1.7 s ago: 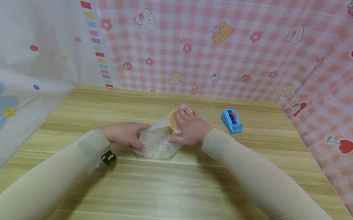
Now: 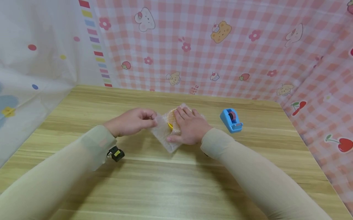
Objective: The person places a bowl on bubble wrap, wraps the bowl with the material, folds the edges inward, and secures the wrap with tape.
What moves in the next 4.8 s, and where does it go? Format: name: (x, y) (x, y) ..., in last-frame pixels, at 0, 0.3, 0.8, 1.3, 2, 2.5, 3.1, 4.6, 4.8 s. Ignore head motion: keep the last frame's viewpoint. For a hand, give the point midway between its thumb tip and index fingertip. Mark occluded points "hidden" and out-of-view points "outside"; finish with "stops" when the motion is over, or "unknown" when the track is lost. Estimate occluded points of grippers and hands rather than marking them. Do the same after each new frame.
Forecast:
clear bubble wrap sheet: (170, 130) (171, 130) (173, 128) (175, 126) (175, 127) (179, 127) (179, 126) (183, 126) (184, 126)
left hand: (157, 124) (161, 121) (168, 116) (170, 123) (171, 126) (177, 121) (178, 114) unknown

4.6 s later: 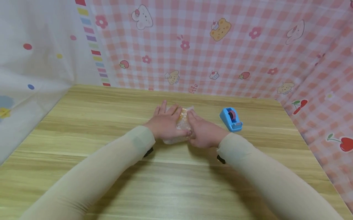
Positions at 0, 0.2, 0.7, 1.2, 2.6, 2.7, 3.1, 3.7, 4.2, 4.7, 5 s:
right hand: (187, 125) (190, 124) (225, 115) (233, 119) (233, 122) (233, 122) (233, 122) (232, 123) (231, 122) (230, 119) (230, 118)

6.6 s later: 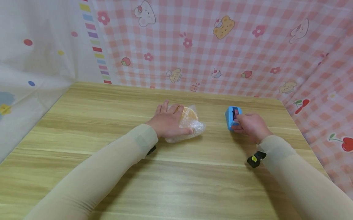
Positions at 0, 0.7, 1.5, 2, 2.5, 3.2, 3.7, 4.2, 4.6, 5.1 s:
right hand: (232, 119) (234, 124) (233, 130) stops

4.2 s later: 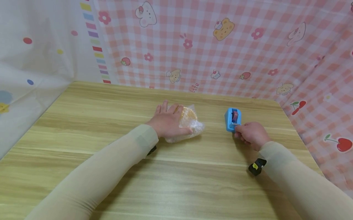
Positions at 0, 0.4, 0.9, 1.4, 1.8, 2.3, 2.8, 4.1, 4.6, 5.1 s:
piece of clear tape: (236, 126) (236, 126) (236, 126) (236, 127) (234, 125) (229, 122) (224, 120) (201, 109) (199, 111) (192, 113)
right hand: (232, 132) (232, 132) (232, 133) (230, 135) (227, 130) (223, 124) (219, 120) (198, 110) (197, 112) (190, 113)

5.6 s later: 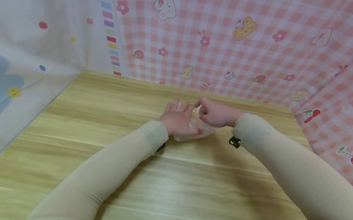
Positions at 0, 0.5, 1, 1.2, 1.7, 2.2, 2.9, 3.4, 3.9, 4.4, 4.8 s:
right hand: (196, 111) (190, 116) (190, 117) (189, 116) (191, 118) (194, 119) (197, 120) (196, 121) (196, 121) (196, 121) (196, 126)

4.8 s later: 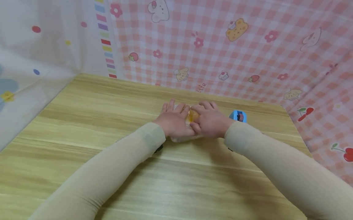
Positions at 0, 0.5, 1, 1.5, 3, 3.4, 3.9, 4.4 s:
right hand: (192, 127) (191, 127) (192, 126) (193, 124) (197, 114) (197, 113) (202, 108) (210, 105)

